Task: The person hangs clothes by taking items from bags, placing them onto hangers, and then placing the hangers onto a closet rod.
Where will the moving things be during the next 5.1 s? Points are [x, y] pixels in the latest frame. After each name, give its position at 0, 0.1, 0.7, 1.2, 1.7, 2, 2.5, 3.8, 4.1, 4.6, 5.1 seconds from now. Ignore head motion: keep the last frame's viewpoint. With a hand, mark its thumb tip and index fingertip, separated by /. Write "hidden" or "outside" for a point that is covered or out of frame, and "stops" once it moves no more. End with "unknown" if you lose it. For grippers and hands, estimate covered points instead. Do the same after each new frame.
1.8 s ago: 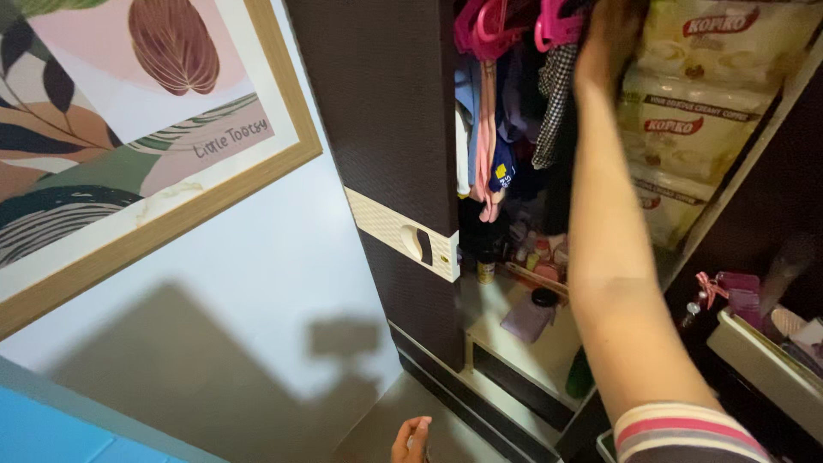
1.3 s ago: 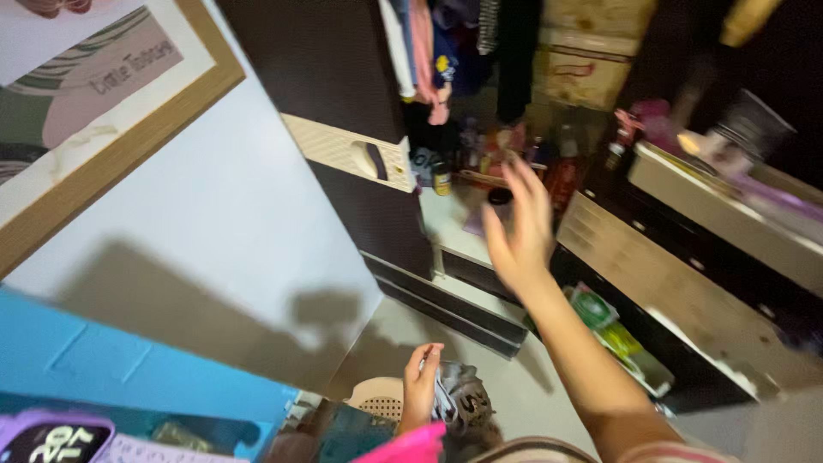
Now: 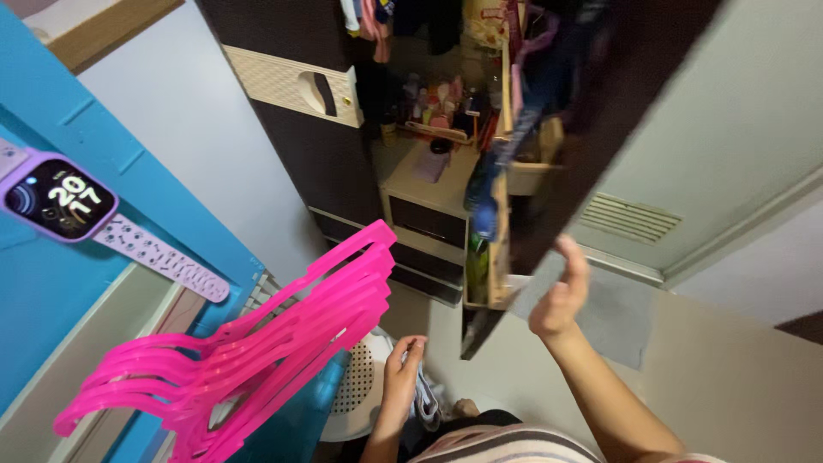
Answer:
dark brown wardrobe door: [559, 148] [522, 141] [413, 23] outside [443, 9] outside stops
light gray shirt: [427, 401] [422, 402] hidden hidden hidden [400, 394] outside outside outside outside outside
left hand: [419, 344]/[426, 343] [416, 346]/[423, 345] [411, 333]/[416, 332] [411, 324]/[415, 324] [406, 355]/[405, 349] [384, 392]/[367, 366] outside/[284, 449] outside outside/[248, 457] outside outside
right hand: [569, 282]/[583, 238] [512, 268]/[517, 229] [413, 187]/[391, 164] [420, 149]/[399, 123] [407, 168]/[391, 134] [416, 388]/[380, 377] [361, 413]/[352, 406] outside outside [368, 363]/[389, 352] [321, 307]/[317, 304]

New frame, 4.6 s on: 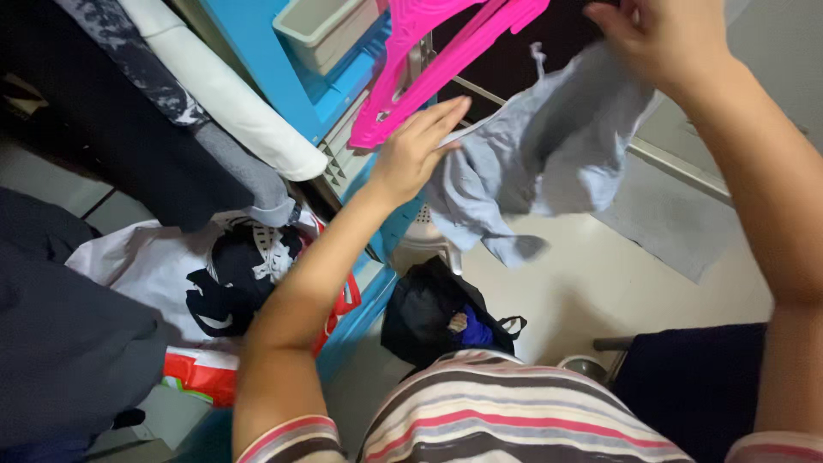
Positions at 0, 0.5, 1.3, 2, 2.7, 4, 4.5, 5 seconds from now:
light gray shirt: [540, 161] [496, 187] [523, 147] [477, 265] [487, 250] [458, 196] [476, 208] [467, 196]
pink plastic hanger: hidden [456, 42] [450, 38] [651, 154] [548, 200] [492, 107] [519, 117] [465, 86]
left hand: [453, 146]/[462, 110] [527, 190]/[515, 172] [531, 176]/[527, 159] [530, 219]/[533, 204] [520, 226]/[540, 187] [445, 135]/[409, 131] [480, 146]/[445, 139] [414, 140]/[392, 134]
right hand: [595, 30]/[615, 30] outside outside [706, 145]/[715, 141] [575, 223]/[576, 218] [605, 208]/[599, 180] [600, 161]/[588, 152] [655, 207]/[646, 189]

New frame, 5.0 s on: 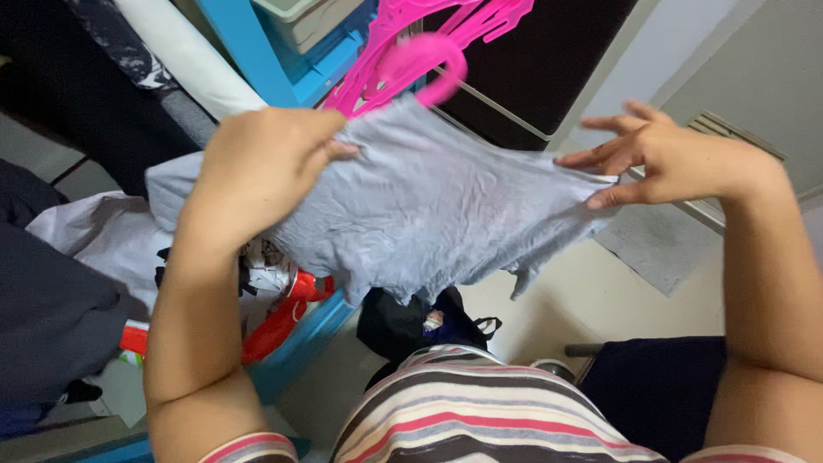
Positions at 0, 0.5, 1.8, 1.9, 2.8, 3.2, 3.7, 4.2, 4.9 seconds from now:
light gray shirt: [411, 206] [435, 192] [448, 164] [446, 169] [452, 188] [436, 169] [323, 116] outside [169, 165]
pink plastic hanger: [405, 103] [514, 104] [497, 40] [482, 39] [480, 88] [490, 37] outside outside hidden
left hand: [351, 153]/[331, 148] [442, 140]/[423, 130] [346, 92]/[334, 93] [324, 90]/[313, 93] [347, 100]/[348, 86] [379, 247]/[359, 208] [276, 227]/[292, 218] outside [239, 165]/[209, 151]
right hand: [590, 216]/[585, 199] [555, 156]/[537, 142] [650, 83]/[639, 55] [639, 96]/[640, 75] [576, 126]/[577, 117] [586, 113]/[583, 115] [426, 10]/outside outside outside

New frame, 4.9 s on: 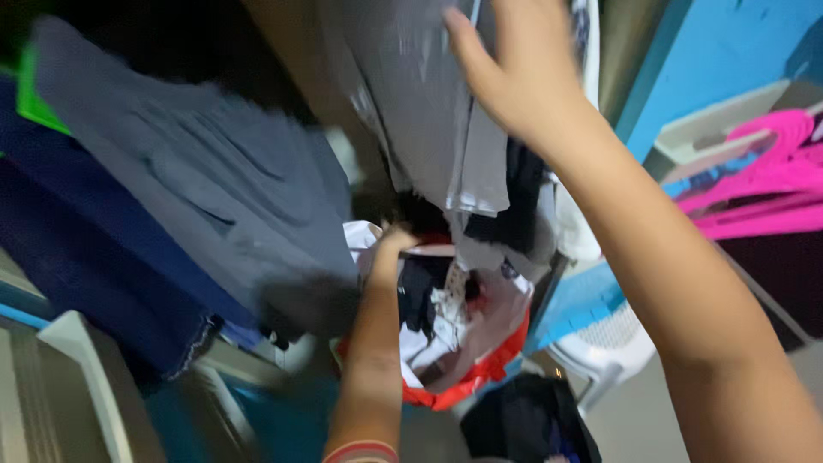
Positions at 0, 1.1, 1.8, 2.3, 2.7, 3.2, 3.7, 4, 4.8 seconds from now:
red bag with white lining: [444, 322] [444, 322] [415, 310] [423, 324] [411, 326] [398, 322] [424, 336] [426, 337] [469, 386]
black and white striped garment: hidden [359, 263] [392, 289] [364, 322] [360, 313] [525, 403] stops
left hand: [417, 229]/[400, 206] [364, 360]/[348, 315] [397, 321]/[388, 305] [375, 320]/[367, 295] [368, 330]/[366, 302] [276, 298]/[219, 301] [339, 335]/[301, 289] [291, 286]/[273, 280] [297, 361]/[293, 385]
right hand: [453, 30]/outside [505, 343]/[494, 315] [477, 367]/[467, 336] [500, 353]/[497, 340] [494, 355]/[493, 312] [517, 336]/[509, 315] [560, 345]/[553, 342] [561, 348]/[552, 342] [633, 387]/[619, 394]

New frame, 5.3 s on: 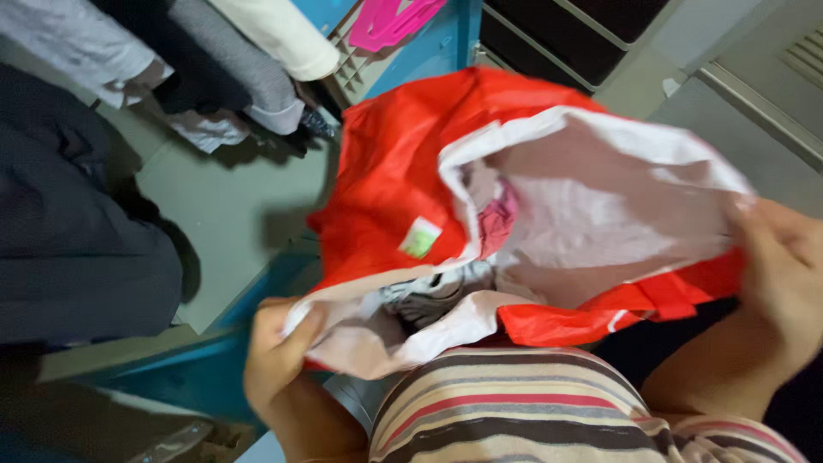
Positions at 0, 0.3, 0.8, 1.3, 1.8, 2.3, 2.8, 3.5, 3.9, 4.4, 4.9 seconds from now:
red bag with white lining: [502, 225] [558, 191] [537, 215] [604, 216] [623, 230] [593, 241] [571, 258] stops
black tote bag: [499, 269] [499, 269] [499, 269] [499, 269] [499, 269] [499, 269] [499, 269] [472, 265] [480, 268] [523, 266] [574, 258]
left hand: [317, 311]/[321, 324] [351, 194]/[359, 218] [443, 176]/[448, 190] [547, 175]/[541, 185] [572, 210]/[557, 218] [556, 227]/[548, 230] [505, 240]/[490, 226] [457, 275]/[415, 265] [438, 279]/[439, 284] [453, 268]/[453, 272] [461, 290]/[450, 288]
right hand: [739, 214]/[721, 223] [779, 196]/[763, 222] [674, 193]/[674, 193] [735, 229]/[741, 231] [724, 232]/[727, 235] [669, 239]/[669, 241] [611, 233]/[634, 222] [502, 276]/[517, 257] [523, 269]/[523, 268] [573, 269]/[574, 265] [670, 238]/[665, 231]

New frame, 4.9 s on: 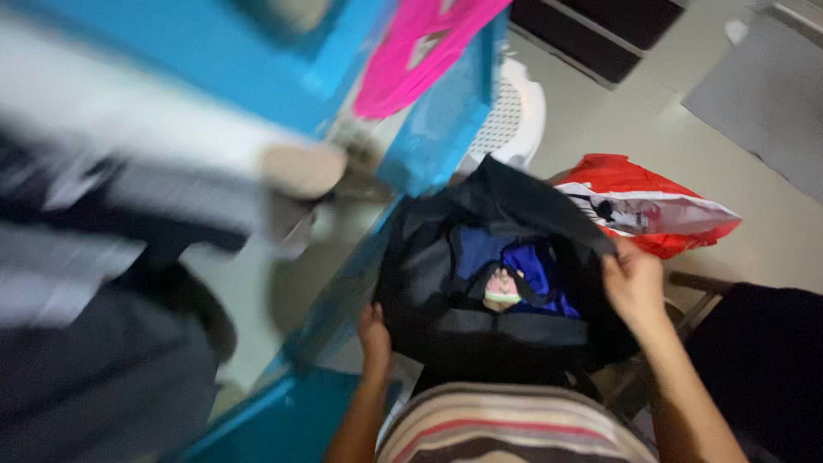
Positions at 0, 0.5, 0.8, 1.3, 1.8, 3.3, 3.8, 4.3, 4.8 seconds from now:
black tote bag: [495, 277] [304, 315] [140, 293] [150, 252] [175, 195] outside stops
royal blue garment: [538, 280] [538, 280] [538, 280] [538, 280] [538, 280] [246, 177] [371, 7] [451, 72] [426, 96]
left hand: [379, 309]/[373, 303] [54, 361]/[75, 367] outside [160, 243]/[97, 228] [106, 289]/[42, 260] outside [209, 236]/[155, 207] [128, 281]/[143, 163] [186, 309]/[189, 210]
right hand: [605, 257]/[601, 246] [429, 251]/[456, 278] [206, 242]/[252, 254] [149, 201]/[165, 179] [239, 164]/[203, 144] [46, 280]/outside outside [222, 171]/[227, 45] [401, 26]/[414, 16]

